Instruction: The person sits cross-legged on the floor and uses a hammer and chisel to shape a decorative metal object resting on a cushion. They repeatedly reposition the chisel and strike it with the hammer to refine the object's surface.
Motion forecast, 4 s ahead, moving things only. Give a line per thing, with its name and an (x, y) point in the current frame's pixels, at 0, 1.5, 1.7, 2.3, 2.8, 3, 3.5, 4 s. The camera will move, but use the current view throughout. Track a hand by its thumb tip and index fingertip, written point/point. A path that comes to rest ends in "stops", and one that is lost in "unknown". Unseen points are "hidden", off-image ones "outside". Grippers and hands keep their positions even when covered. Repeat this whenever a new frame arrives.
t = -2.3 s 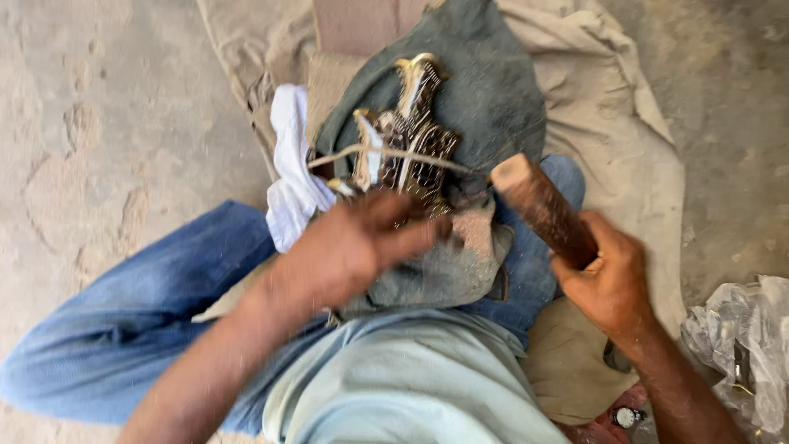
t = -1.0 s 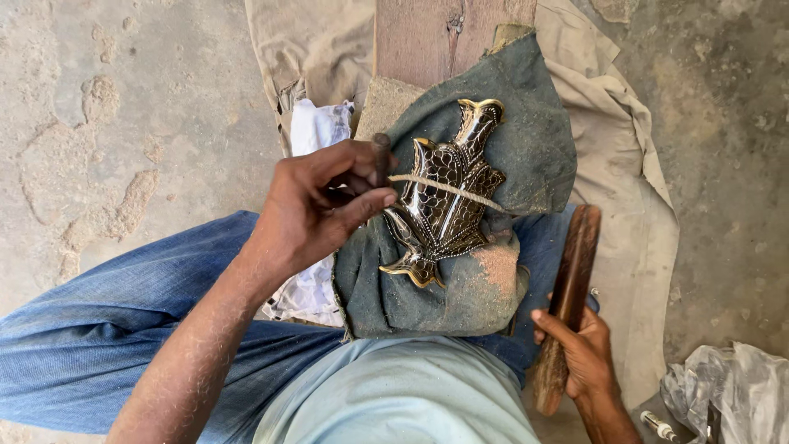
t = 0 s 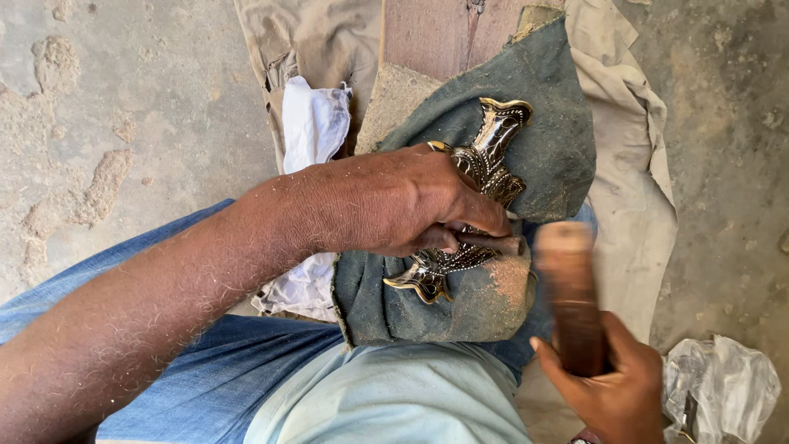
wooden mallet stick: (571, 300) (683, 344) (636, 291) (569, 281) (686, 343) (605, 290) (683, 381) (646, 395)
small metal chisel: (491, 243) (488, 229) (484, 227) (477, 222) (484, 223) (467, 212) (386, 166) hidden
engraved black and brass vase: (471, 197) (471, 197) (471, 197) (471, 197) (471, 197) (471, 197) (471, 197) (452, 194)
thin beige cord: (475, 213) (475, 213) (475, 213) (475, 213) (475, 213) (475, 213) (475, 213) (348, 224)
left hand: (457, 267)/(519, 236) (453, 253)/(516, 222) (458, 253)/(519, 219) (449, 244)/(513, 209) (440, 241)/(491, 214) (448, 235)/(495, 206) (374, 193)/(389, 159) (374, 285)/(419, 261)
right hand: (540, 354)/(563, 336) (605, 327)/(640, 318) (561, 330)/(583, 311) (540, 339)/(568, 320) (608, 321)/(625, 326) (549, 340)/(569, 320) (557, 319)/(585, 314) (548, 325)/(580, 318)

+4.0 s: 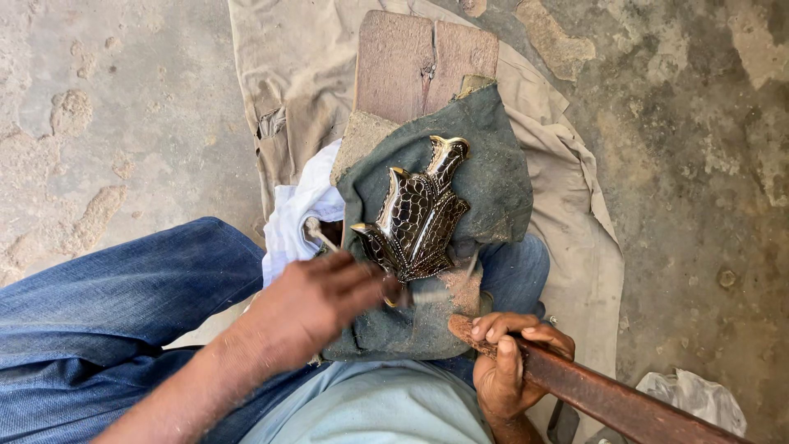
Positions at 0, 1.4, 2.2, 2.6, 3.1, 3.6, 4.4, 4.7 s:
wooden mallet stick: (592, 395) (610, 115) (570, 103) (606, 103) (530, 132) (616, 101) (555, 110) (590, 88)
thin beige cord: (328, 243) (409, 267) stops
left hand: (350, 303)/(390, 279) (430, 159)/(436, 109) (426, 156)/(436, 111) (422, 158)/(432, 117) (426, 156)/(443, 108) (427, 154)/(436, 108) (423, 157)/(423, 124) (424, 154)/(428, 111)
right hand: (507, 339)/(533, 330) (556, 192)/(576, 148) (566, 171)/(567, 114) (565, 151)/(582, 93) (565, 185)/(567, 135) (573, 163)/(591, 116) (590, 170)/(590, 129) (590, 166)/(602, 111)

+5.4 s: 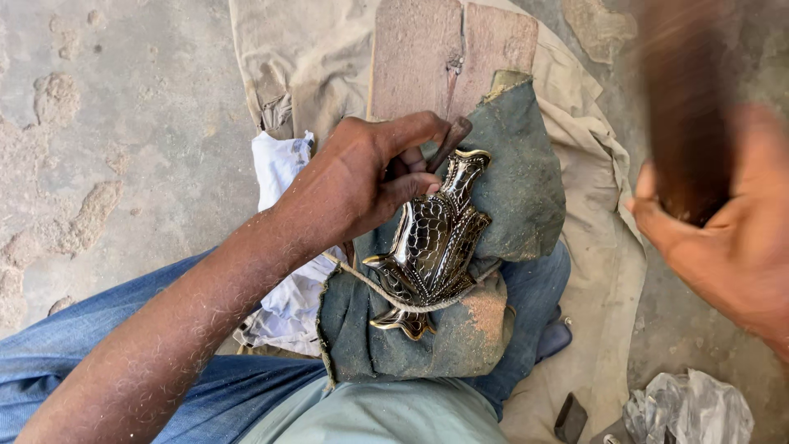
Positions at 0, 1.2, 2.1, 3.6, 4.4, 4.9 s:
wooden mallet stick: (684, 105) (656, 294) (572, 120) (513, 99) (545, 116) (557, 146)
small metal chisel: (448, 146) (408, 192) (396, 162) (427, 174) (438, 175) (448, 178)
left hand: (435, 189)/(443, 146) (421, 229)/(414, 190) (426, 186)/(399, 153) (443, 198)/(427, 160) (448, 205)/(439, 162) (449, 211)/(447, 171)
right hand: (635, 202)/(649, 141) (533, 305)/(556, 283) (688, 204)/(687, 156) (620, 212)/(624, 161) (608, 199)/(620, 163) (631, 228)/(633, 190)

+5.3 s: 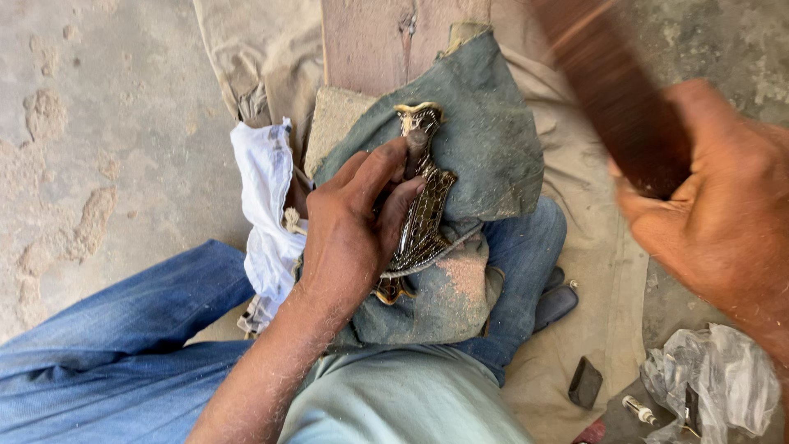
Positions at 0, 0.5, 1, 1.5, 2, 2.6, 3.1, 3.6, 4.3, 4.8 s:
wooden mallet stick: (610, 92) (524, 137) (606, 98) (541, 135) (508, 156) (522, 171) (527, 134) (588, 121) (498, 188) (524, 159)
small metal chisel: (415, 153) (419, 159) (417, 161) (423, 162) (417, 179) (416, 182) (415, 184) (415, 190) (412, 193) (411, 196)
left hand: (420, 187)/(408, 140) (422, 190)/(415, 151) (423, 196)/(412, 154) (423, 198)/(417, 155) (420, 209)/(412, 170) (416, 212)/(411, 180) (419, 215)/(410, 174) (419, 220)/(411, 181) (422, 223)/(422, 192) (418, 221)/(411, 184)
right hand: (621, 178)/(620, 139) (619, 190)/(622, 143) (616, 180)/(632, 152) (617, 200)/(610, 164) (581, 190)/(580, 150) (618, 213)/(616, 185) (577, 193)/(584, 156) (592, 213)/(587, 161) (601, 222)/(596, 178) (592, 207)/(600, 162)

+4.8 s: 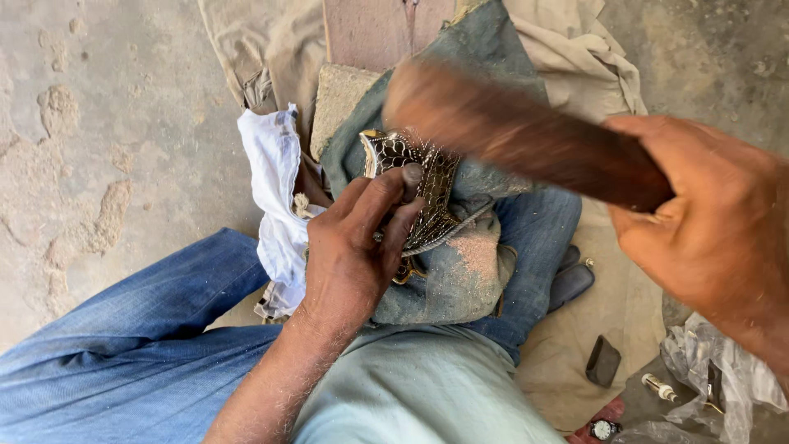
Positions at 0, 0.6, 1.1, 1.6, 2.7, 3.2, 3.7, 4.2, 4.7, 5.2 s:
wooden mallet stick: (528, 138) (526, 165) (529, 164) (540, 164) (715, 133) (565, 246) (598, 270) (583, 308) (617, 312) (616, 297)
small metal chisel: (411, 181) (407, 189) (404, 195) (406, 202) (412, 209) (387, 189) (504, 220) (510, 244) (507, 245) (497, 219)
left hand: (419, 207)/(410, 169) (415, 214)/(404, 178) (414, 222)/(407, 185) (415, 224)/(407, 192) (417, 234)/(416, 204) (415, 217)/(402, 202) (483, 222)/(512, 212) (487, 219)/(521, 235) (487, 224)/(487, 230) (484, 224)/(508, 206)
right hand: (602, 185)/(609, 137) (624, 203)/(627, 152) (615, 207)/(625, 160) (621, 212)/(614, 154) (613, 198)/(623, 183) (526, 284)/(539, 265) (515, 305)/(535, 293) (511, 319)/(528, 328) (523, 316)/(534, 322) (522, 311)/(536, 307)

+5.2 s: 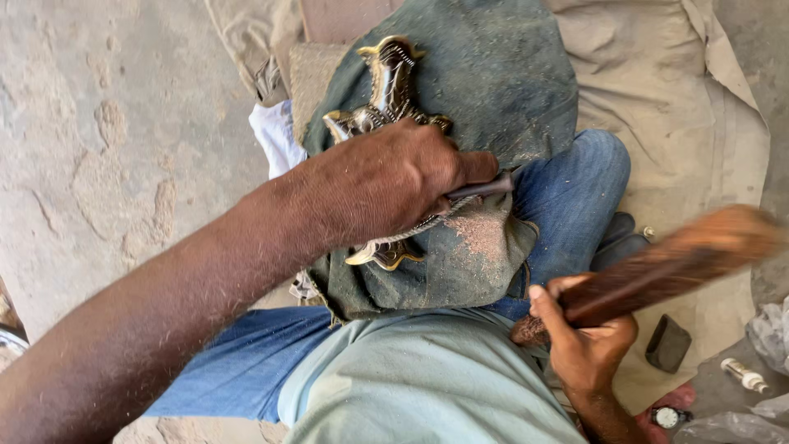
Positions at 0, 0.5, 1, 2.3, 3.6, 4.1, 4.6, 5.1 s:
wooden mallet stick: (653, 274) (668, 294) (599, 258) hidden outside outside outside hidden
small metal chisel: (481, 189) (491, 222) (256, 133) (302, 73) (323, 72) (316, 74) (316, 76) (324, 71)
left hand: (465, 195)/(495, 173) (466, 184)/(468, 199) (298, 161)/(275, 125) (335, 97)/(282, 52) (350, 103)/(299, 54) (351, 107)/(310, 65) (352, 106)/(311, 60) (356, 112)/(321, 74)
right hand: (539, 290)/(555, 286) (544, 290)/(562, 290) (564, 261)/(577, 253) (653, 4)/outside outside outside outside outside

